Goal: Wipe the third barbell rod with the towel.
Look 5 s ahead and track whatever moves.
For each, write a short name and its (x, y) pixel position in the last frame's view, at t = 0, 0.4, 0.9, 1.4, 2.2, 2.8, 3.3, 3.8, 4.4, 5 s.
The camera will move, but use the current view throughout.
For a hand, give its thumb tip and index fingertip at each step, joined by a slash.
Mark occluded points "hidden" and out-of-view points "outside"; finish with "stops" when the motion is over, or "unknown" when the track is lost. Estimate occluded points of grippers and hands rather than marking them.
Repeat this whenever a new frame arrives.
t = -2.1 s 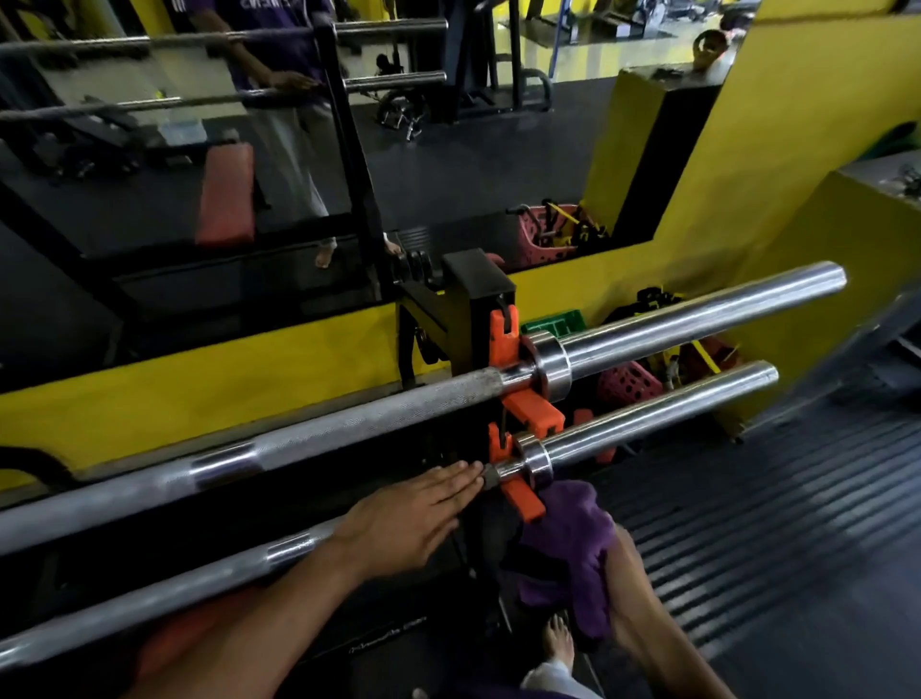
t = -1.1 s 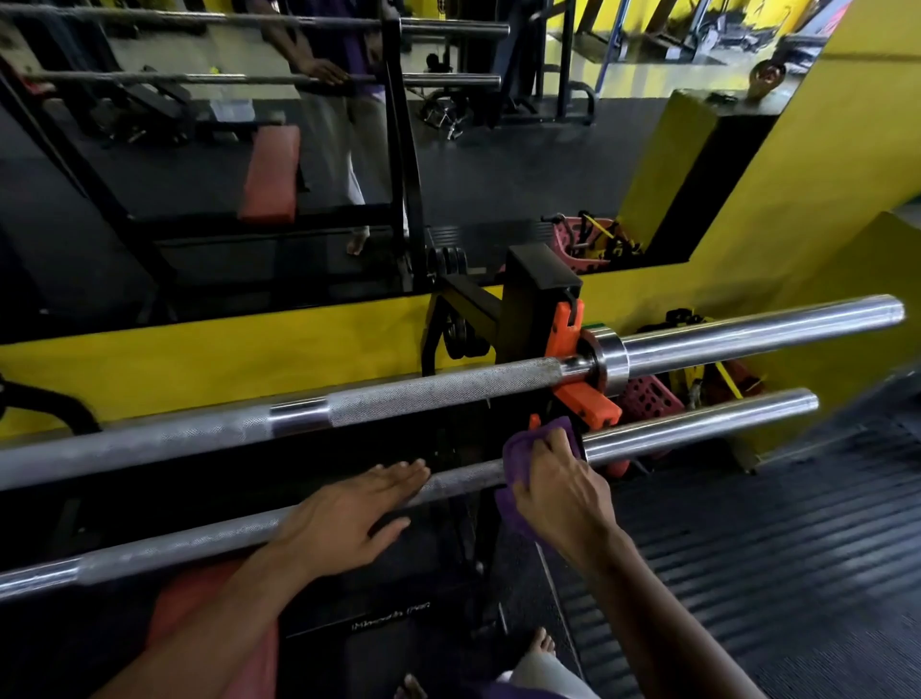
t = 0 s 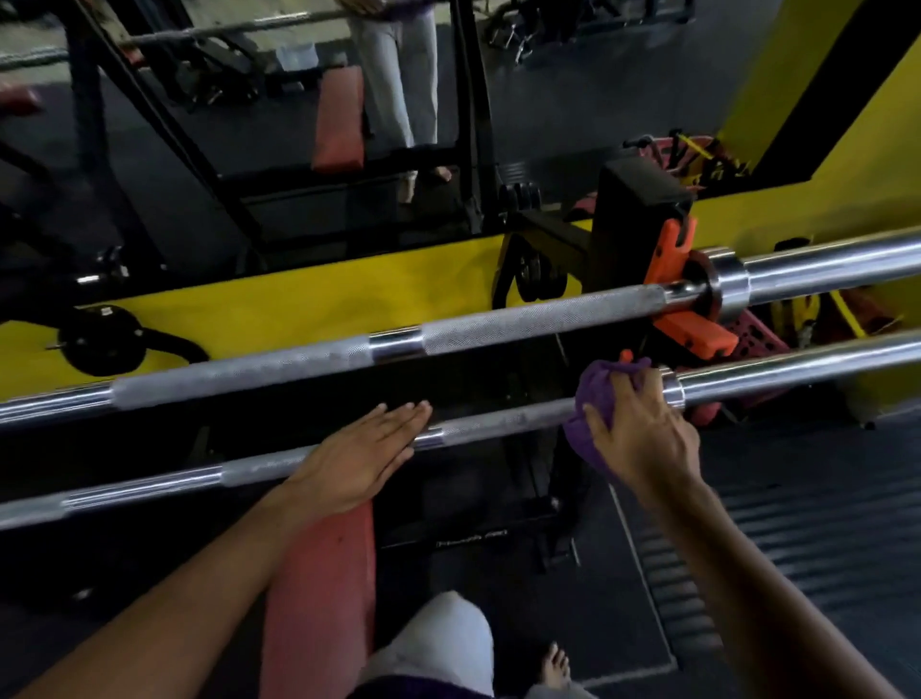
purple and black towel: (593, 404) (562, 398) (480, 426) (500, 424) (470, 430) (572, 493) (520, 447) (509, 446) (464, 459) (461, 487)
left hand: (408, 447)/(423, 406) (364, 458)/(397, 427) (359, 462)/(394, 430) (349, 465)/(394, 437) (348, 465)/(393, 435) (344, 464)/(396, 435) (338, 464)/(397, 436) (335, 464)/(395, 436) (339, 463)/(395, 435) (354, 461)/(393, 434)
right hand: (589, 411)/(616, 390) (543, 411)/(567, 395) (487, 450)/(500, 408) (490, 426)/(513, 408) (463, 435)/(483, 413) (598, 477)/(583, 453) (511, 422)/(499, 397) (536, 414)/(512, 395) (482, 421)/(442, 419) (467, 440)/(456, 433)

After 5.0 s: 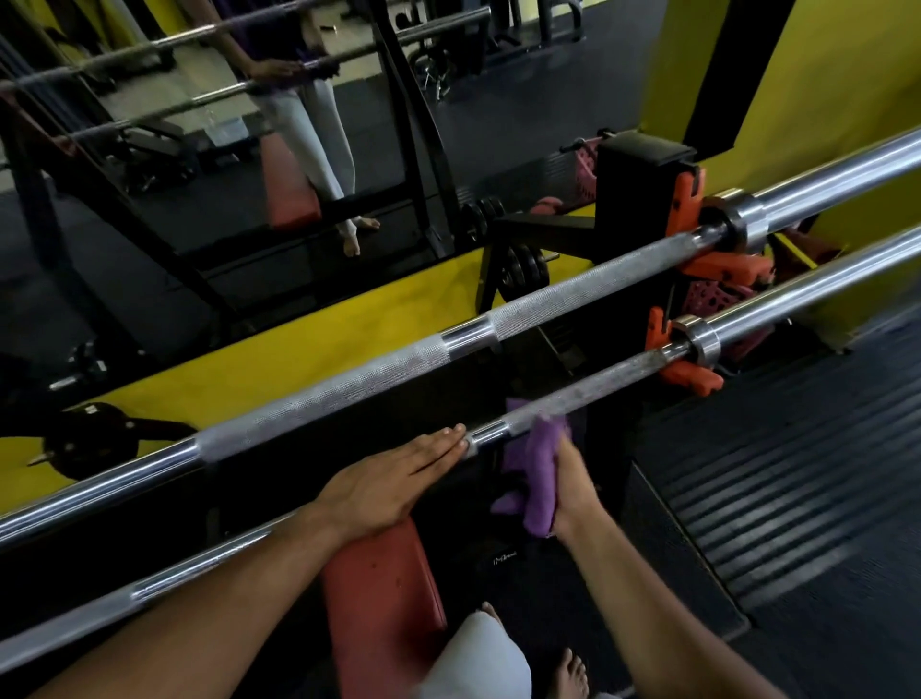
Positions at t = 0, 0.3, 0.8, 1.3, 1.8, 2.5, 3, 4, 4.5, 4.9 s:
purple and black towel: (537, 473) (551, 527) (500, 501) (521, 528) (550, 470) (549, 403) (514, 426) (335, 513) (444, 458) (304, 527)
left hand: (426, 474)/(459, 437) (452, 473)/(460, 423) (471, 476)/(463, 463) (486, 516)/(468, 487) (493, 466)/(484, 462) (540, 395)/(540, 381) (413, 491)/(417, 475) (203, 536)/(176, 524) stops
right hand: (532, 425)/(515, 424) (542, 477)/(522, 498) (512, 468)/(497, 479) (561, 530)/(530, 511) (509, 393)/(496, 367) (552, 434)/(541, 356) (515, 450)/(508, 408) (346, 535)/(316, 480) (445, 483)/(407, 437) (343, 531)/(287, 485)

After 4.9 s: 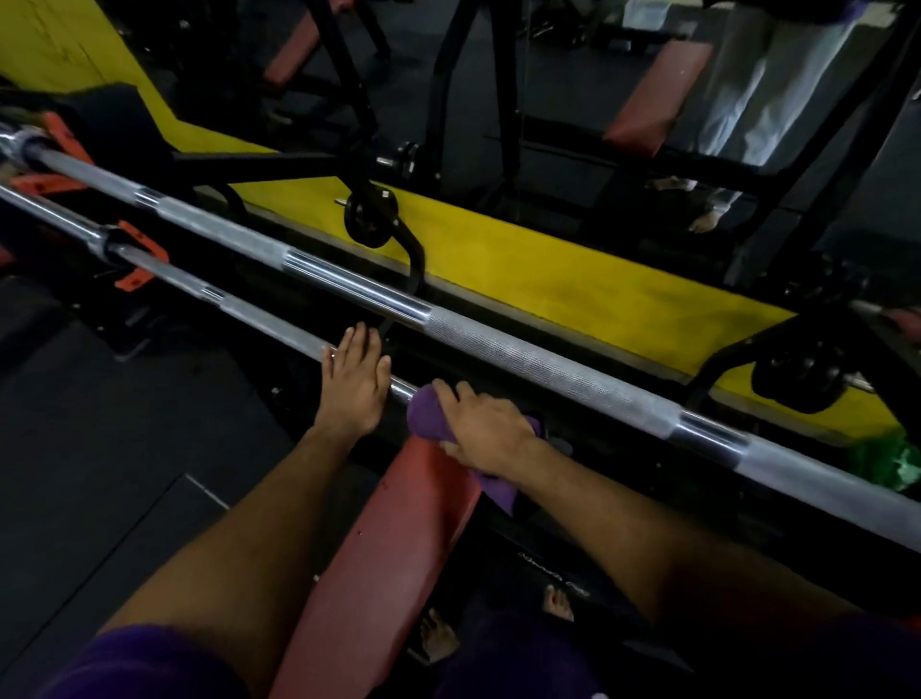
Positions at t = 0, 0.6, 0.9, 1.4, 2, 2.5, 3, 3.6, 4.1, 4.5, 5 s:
purple and black towel: (435, 417) (484, 442) (438, 419) (603, 468) (566, 582) (493, 487) (444, 423) (499, 459) (437, 452) (468, 454) (380, 500)
left hand: (382, 358)/(371, 334) (382, 358)/(369, 331) (383, 357)/(371, 332) (385, 355)/(374, 334) (385, 359)/(376, 336) (343, 338)/(326, 318) (340, 340)/(327, 315) (343, 338)/(329, 312) (340, 338)/(328, 314) (346, 340)/(336, 312) (347, 342)/(341, 316)
right hand: (454, 446)/(448, 378) (489, 462)/(478, 396) (457, 447)/(445, 378) (572, 415)/(571, 412) (600, 524)/(562, 528) unknown

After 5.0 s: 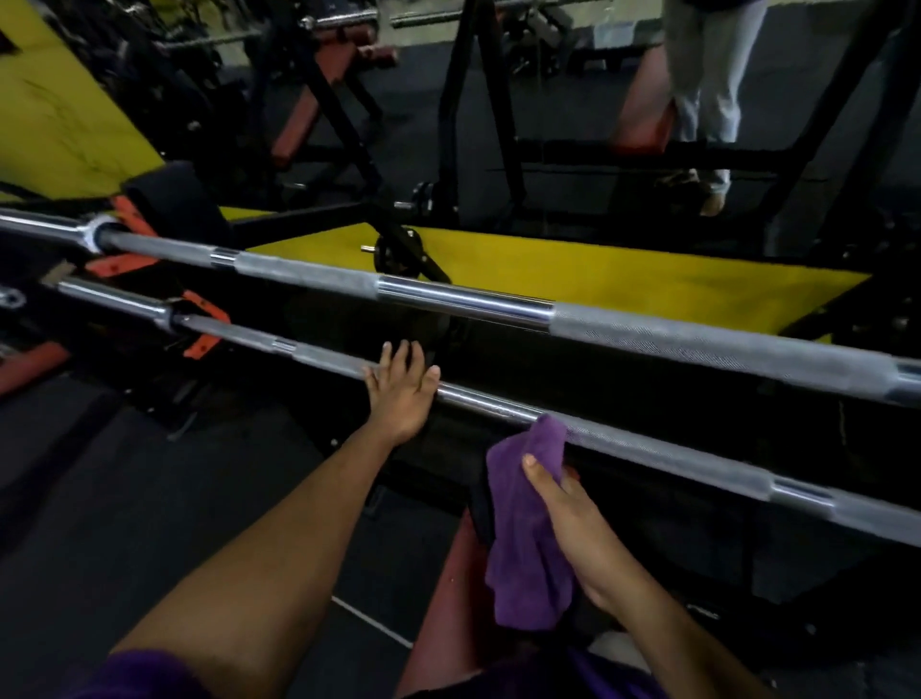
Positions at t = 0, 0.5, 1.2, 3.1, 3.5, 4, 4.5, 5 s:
purple and black towel: (524, 526) (502, 419) (427, 394) (483, 403) (517, 415) (468, 405) (520, 619) outside
left hand: (430, 370)/(415, 346) (366, 363)/(351, 339) (349, 349)/(330, 331) (351, 349)/(335, 330) (350, 348)/(333, 330) (366, 377)/(344, 354) (498, 627)/(482, 587) outside
right hand: (516, 450)/(506, 459) (507, 447)/(520, 383) (452, 418)/(445, 362) (442, 399)/(446, 413) (471, 414)/(488, 430) (486, 434)/(477, 374) (509, 638)/(480, 594) outside

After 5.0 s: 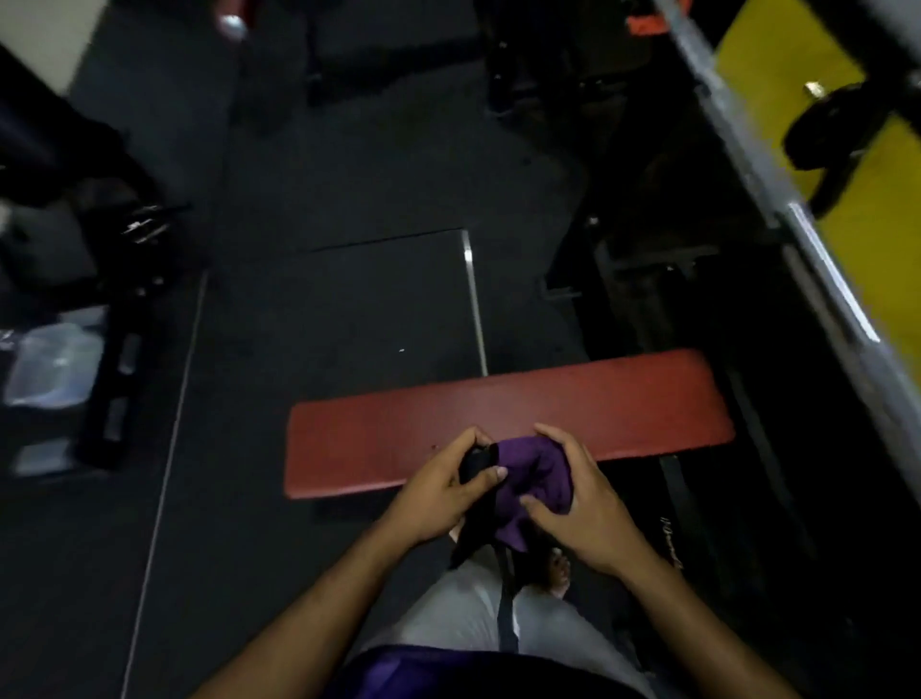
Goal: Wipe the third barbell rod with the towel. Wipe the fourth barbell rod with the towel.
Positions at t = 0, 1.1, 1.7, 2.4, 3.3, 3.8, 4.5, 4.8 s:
purple and black towel: (521, 490) (65, 459) outside outside (57, 107) (143, 24) (334, 136) (437, 87)
left hand: (493, 474)/(481, 465) (66, 456)/(70, 414) outside outside (57, 93)/(59, 85) outside (379, 91)/(385, 109) (432, 74)/(477, 65)
right hand: (520, 501)/(521, 440) (112, 388)/(100, 394) outside outside (68, 99)/(71, 91) outside (362, 125)/(375, 140) (429, 102)/(463, 80)

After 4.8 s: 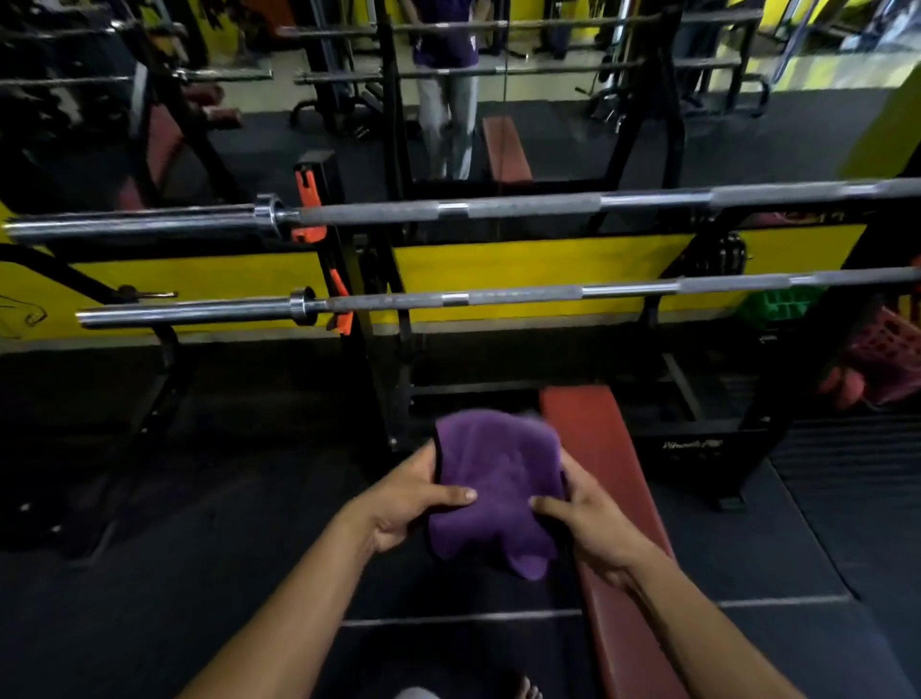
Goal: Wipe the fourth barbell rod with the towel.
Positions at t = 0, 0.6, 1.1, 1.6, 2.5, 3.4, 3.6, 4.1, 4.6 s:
purple and black towel: (497, 487) (485, 317) (503, 363) (560, 295) (616, 282) (470, 281) (506, 282) (477, 285) (539, 278)
left hand: (476, 491)/(474, 437) (458, 282)/(438, 274) (502, 328)/(512, 337) (541, 274)/(555, 265) (473, 275)/(462, 270) (400, 284)/(375, 267) (393, 287)/(356, 286) stops
right hand: (530, 496)/(516, 449) (534, 290)/(533, 278) (538, 327)/(528, 325) (602, 260)/(589, 290) (603, 256)/(619, 265) (467, 307)/(480, 289) (514, 308)/(521, 293) (472, 300)/(482, 280) (541, 301)/(546, 281)

